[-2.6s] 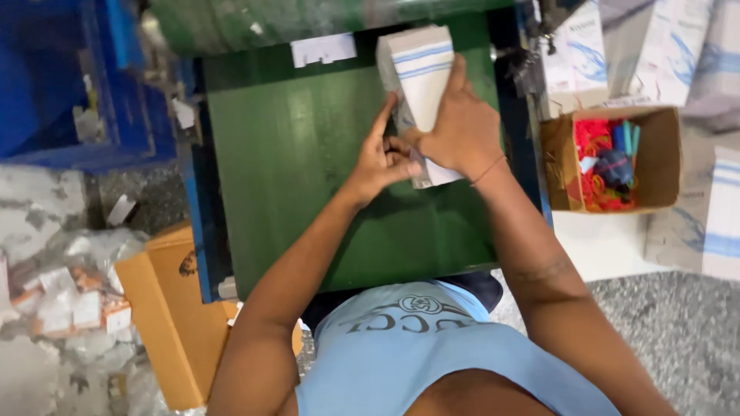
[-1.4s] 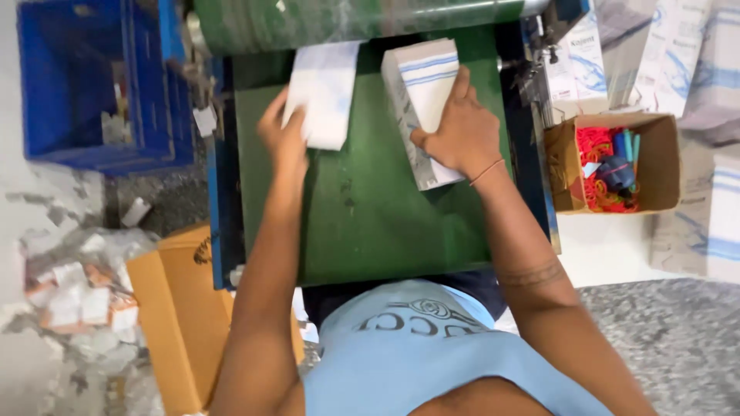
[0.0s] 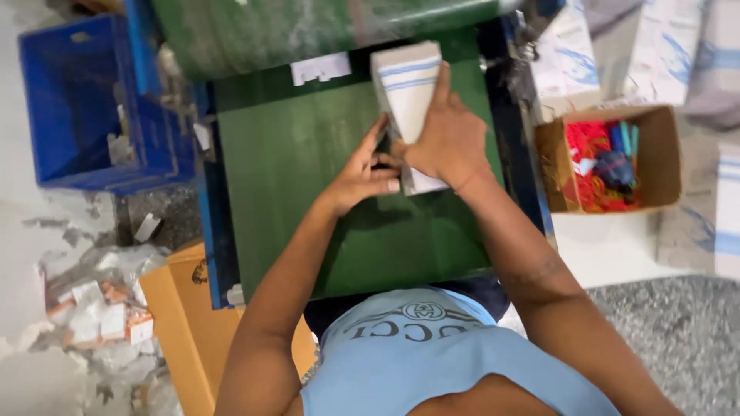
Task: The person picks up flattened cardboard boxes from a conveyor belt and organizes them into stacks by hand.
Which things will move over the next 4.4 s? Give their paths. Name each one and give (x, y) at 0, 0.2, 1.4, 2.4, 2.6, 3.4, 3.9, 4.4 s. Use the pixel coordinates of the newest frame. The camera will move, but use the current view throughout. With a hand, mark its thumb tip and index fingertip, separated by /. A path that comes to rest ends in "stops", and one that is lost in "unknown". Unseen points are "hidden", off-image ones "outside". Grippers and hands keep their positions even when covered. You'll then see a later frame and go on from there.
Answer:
stack of flattened white and blue boxes: (412, 113) (411, 121) (401, 133) (436, 119) (441, 113) (443, 210) (552, 255) (642, 303)
bunch of overlapping flattened white boxes: (320, 69) (320, 69) (330, 67) (364, 87) stops
left hand: (396, 187)/(383, 117) (319, 115)/(309, 105) (329, 70)/(302, 72) (438, 220)/(418, 124) (440, 196)/(426, 102) (440, 234)/(434, 202) (529, 206)/(529, 207) (551, 181)/(548, 174)
right hand: (387, 154)/(454, 61) (397, 152)/(457, 71) (397, 163)/(450, 82) (443, 202)/(458, 112) (444, 181)/(469, 88) (481, 243)/(482, 165) (552, 299)/(547, 249) (625, 337)/(617, 297)

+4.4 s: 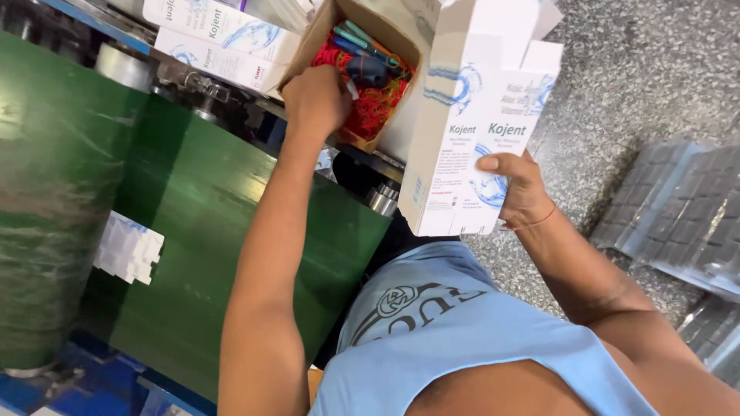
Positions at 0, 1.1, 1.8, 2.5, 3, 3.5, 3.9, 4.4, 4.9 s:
stack of flattened white and blue boxes: (476, 121) (401, 188) (383, 132) (488, 87) (470, 49) (496, 39) (491, 35) outside outside
red rubber band: hidden hidden (357, 131) (483, 116) hidden hidden hidden hidden hidden
left hand: (342, 93)/(336, 92) (295, 186)/(299, 173) (362, 251)/(328, 233) (387, 232)/(379, 229) (358, 159)/(353, 147) (361, 162)/(356, 148) (369, 170)/(355, 147) (361, 185)/(331, 146) (172, 330)/(138, 336)
right hand: (486, 167)/(463, 133) (437, 218)/(401, 172) (392, 162)/(371, 137) (492, 126)/(509, 49) (452, 87)/(506, 11) (440, 117)/(470, 40) (437, 113)/(462, 30) (410, 107)/(429, 48) (232, 258)/(205, 233)

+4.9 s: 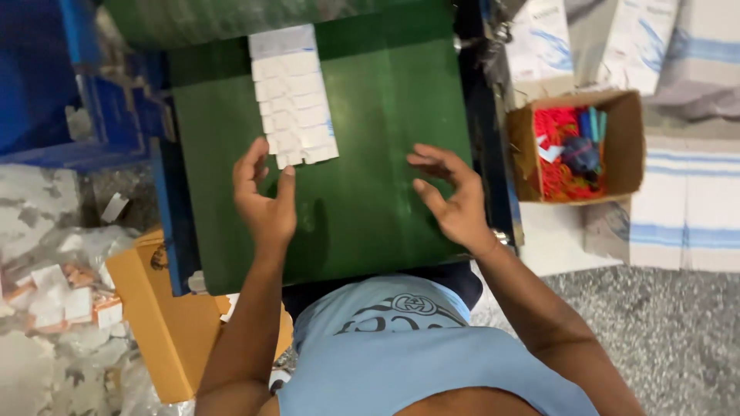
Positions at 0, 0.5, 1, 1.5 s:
bunch of overlapping flattened white boxes: (293, 96) (270, 73) (273, 52) (272, 49)
left hand: (289, 170)/(269, 145) (262, 72)/(245, 62) (257, 41)/(254, 45) (260, 40)/(247, 36)
right hand: (417, 184)/(419, 147) (278, 77)/(304, 42) (274, 52)/(299, 22) (277, 56)/(302, 19)

